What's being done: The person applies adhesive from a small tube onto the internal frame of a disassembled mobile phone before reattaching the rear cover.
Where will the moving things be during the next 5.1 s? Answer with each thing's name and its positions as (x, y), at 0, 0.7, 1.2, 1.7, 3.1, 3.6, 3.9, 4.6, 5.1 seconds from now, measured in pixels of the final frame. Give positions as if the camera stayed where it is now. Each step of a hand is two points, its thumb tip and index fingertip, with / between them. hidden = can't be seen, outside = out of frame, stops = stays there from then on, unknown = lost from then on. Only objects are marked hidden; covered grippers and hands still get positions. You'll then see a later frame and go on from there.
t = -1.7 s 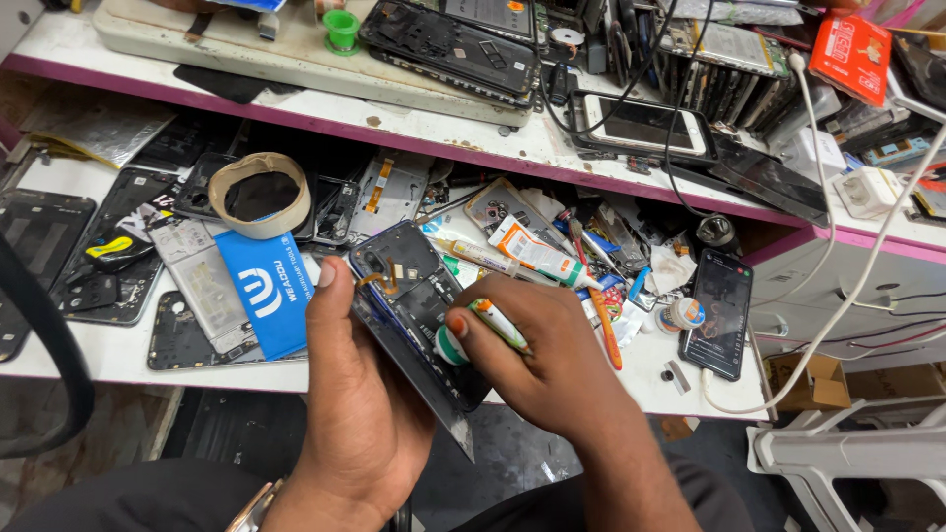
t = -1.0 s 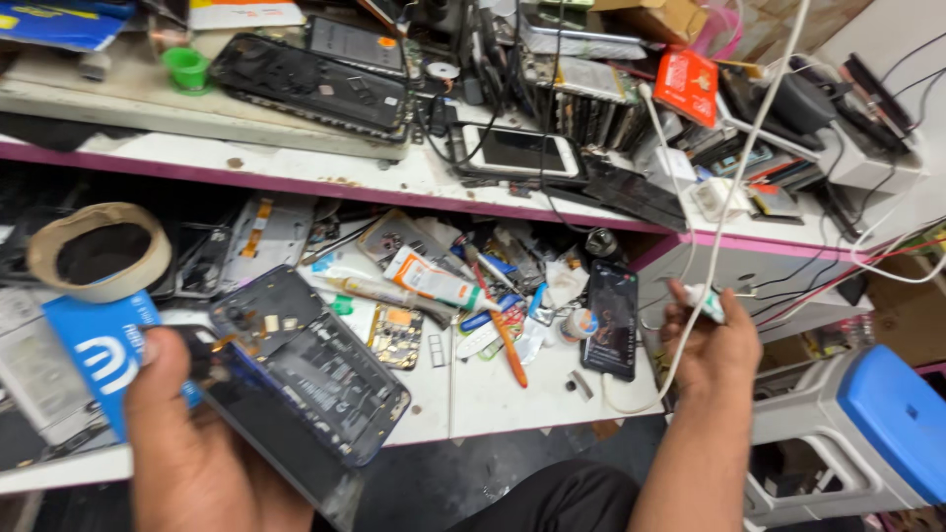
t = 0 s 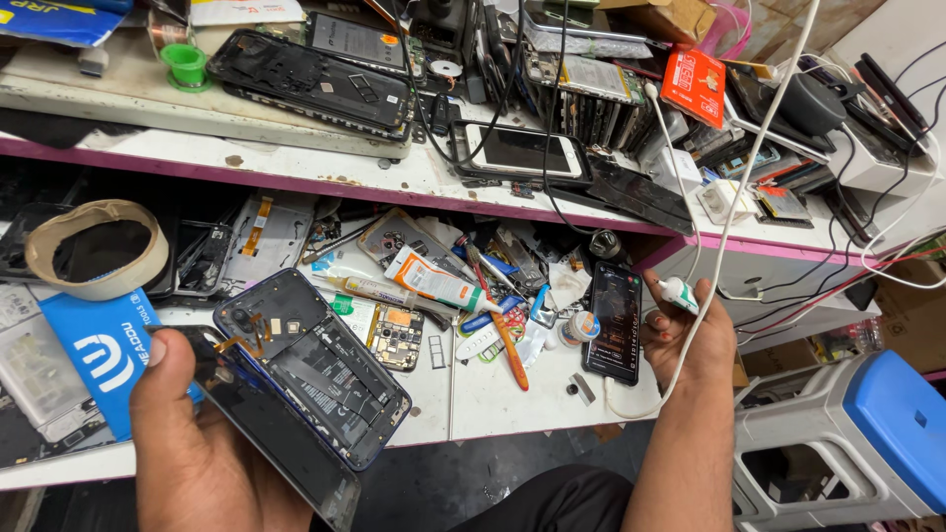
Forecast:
opened phone with loose black screen panel: (297, 384) (296, 382) (287, 372) (277, 372) (265, 359) (253, 368) (251, 362) (249, 367) (244, 370)
white glue tube with green band: (678, 294) (671, 295) hidden hidden (512, 304) (445, 313) (416, 343) (363, 364) (357, 369)
left hand: (153, 337)/(289, 312) (150, 335)/(279, 307) (127, 342)/(273, 288) (92, 357)/(257, 290) (60, 351)/(214, 273) (31, 368)/(196, 281) (45, 379)/(226, 289) (101, 377)/(270, 292) (93, 377)/(262, 294)

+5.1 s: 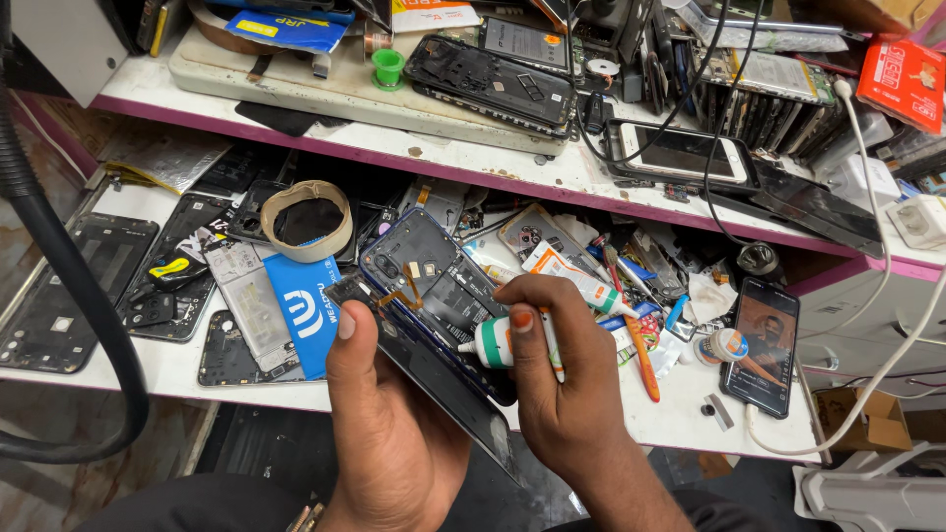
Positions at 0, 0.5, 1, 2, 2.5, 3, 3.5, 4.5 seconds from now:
opened phone with loose black screen panel: (429, 325) (424, 323) (419, 324) (412, 318) (405, 316) (405, 317) (403, 317) (397, 312)
left hand: (337, 308)/(440, 264) (330, 310)/(438, 260) (324, 306)/(428, 254) (309, 302)/(417, 253) (300, 299)/(411, 252) (300, 297)/(415, 251) (300, 297)/(411, 249) (287, 292)/(397, 243)

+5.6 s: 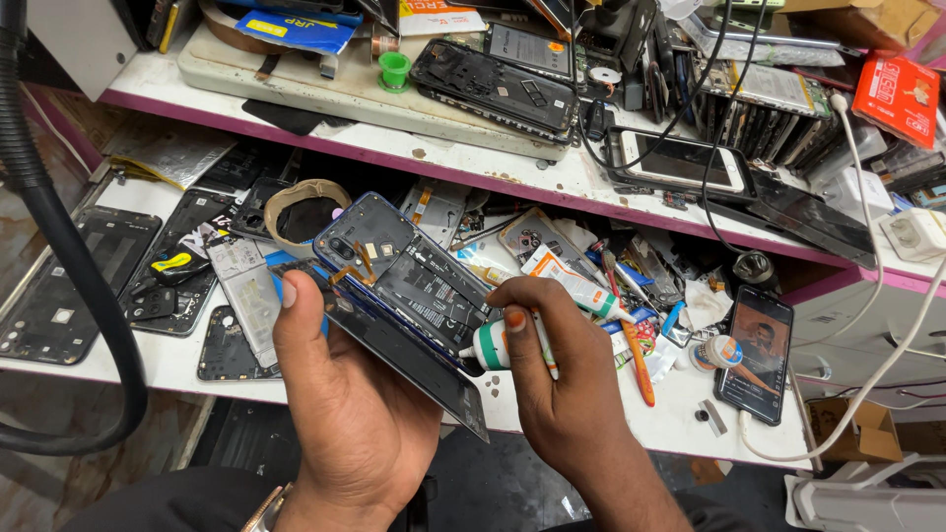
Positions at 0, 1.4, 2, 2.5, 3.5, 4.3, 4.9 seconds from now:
opened phone with loose black screen panel: (398, 303) (387, 295) (383, 293) (379, 291) stops
left hand: (281, 281)/(390, 235) (261, 278)/(379, 228) (253, 275)/(367, 228) (246, 275)/(368, 228) (236, 274)/(355, 225) stops

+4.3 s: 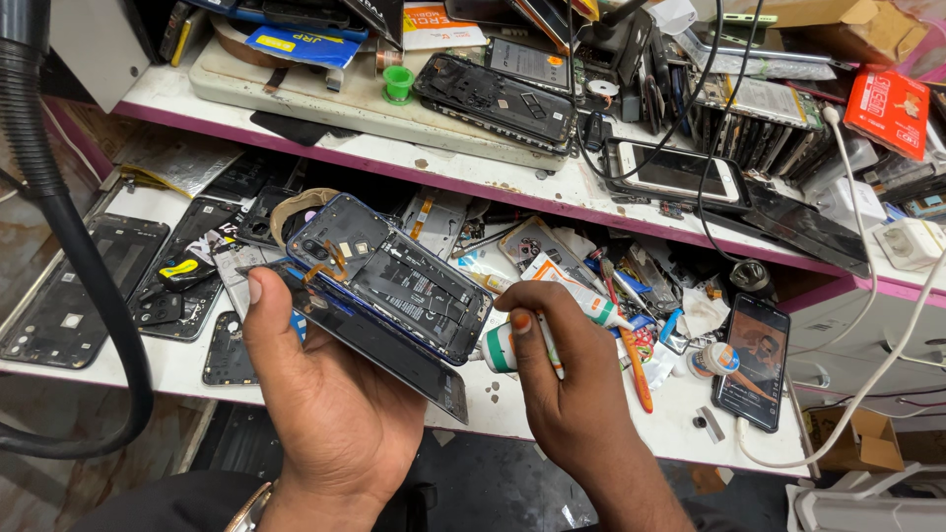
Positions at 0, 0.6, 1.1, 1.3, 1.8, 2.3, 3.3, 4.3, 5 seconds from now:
white glue tube with green band: (519, 346) (521, 341) (524, 342) (527, 338) (531, 336) (533, 335) (540, 327) (547, 320) (553, 320)
right hand: (516, 313)/(507, 308) (518, 310)/(509, 305) (522, 310)/(513, 305) (524, 308)/(513, 301) (528, 301)/(520, 296) (530, 303)/(519, 297) (538, 295)/(528, 288) (548, 290)/(538, 283) (552, 287)/(544, 282)

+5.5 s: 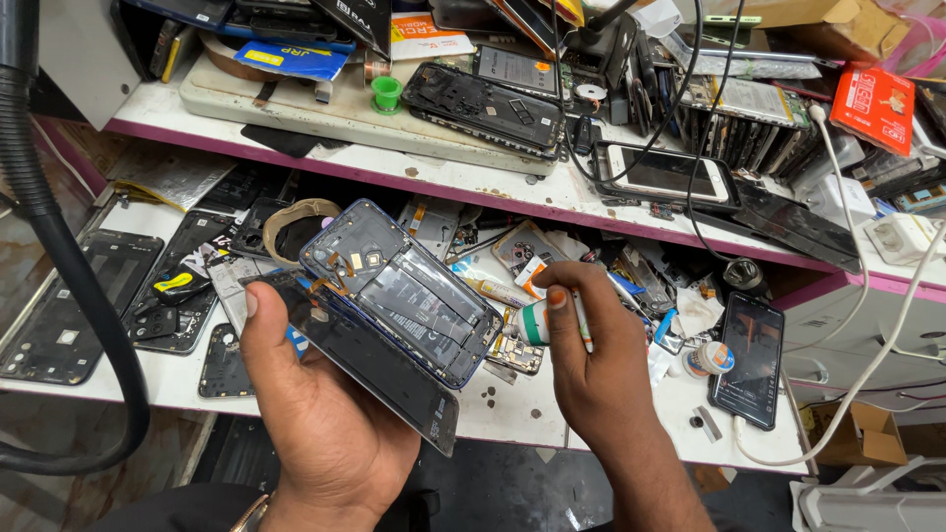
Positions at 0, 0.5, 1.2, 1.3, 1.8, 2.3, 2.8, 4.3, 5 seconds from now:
opened phone with loose black screen panel: (386, 312) (386, 312) (388, 314) (387, 314) (395, 317) (398, 321) (399, 322) (405, 323) (413, 326)
left hand: (244, 292)/(367, 248) (244, 292)/(372, 249) (243, 295)/(373, 247) (244, 294)/(368, 245) (254, 291)/(378, 245) (258, 289)/(387, 250) (259, 289)/(388, 247) (272, 283)/(392, 240) (281, 276)/(413, 248)
right hand: (554, 289)/(548, 281) (558, 284)/(551, 278) (562, 283)/(555, 277) (563, 283)/(555, 278) stops

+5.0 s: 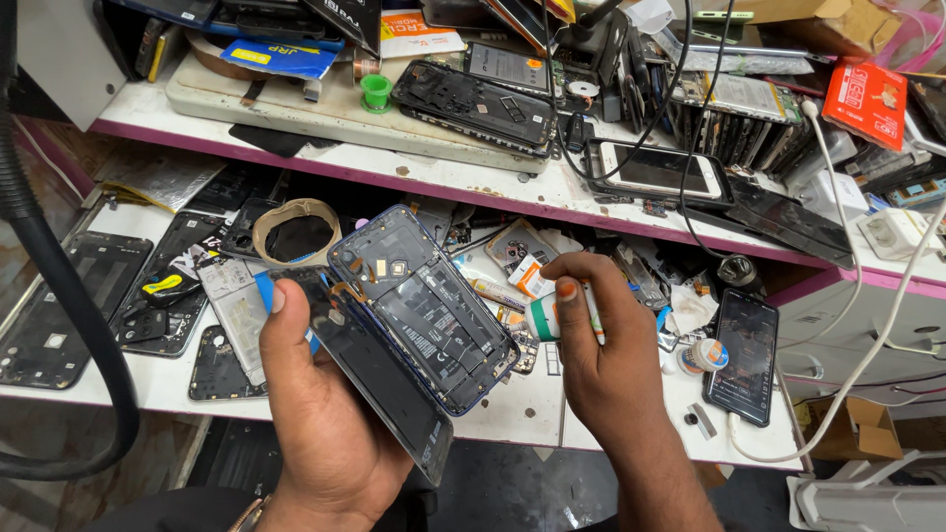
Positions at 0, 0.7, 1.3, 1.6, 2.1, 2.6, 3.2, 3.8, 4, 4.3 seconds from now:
opened phone with loose black screen panel: (405, 330) (410, 332) (418, 335) (420, 337) (425, 341) (427, 346) (434, 349) (440, 350) stops
left hand: (269, 281)/(405, 251) (279, 285)/(394, 253) (295, 286)/(411, 260) (299, 282)/(415, 263) (307, 282)/(421, 264) (313, 282)/(434, 269) (325, 284)/(436, 272) (331, 284)/(441, 273) stops

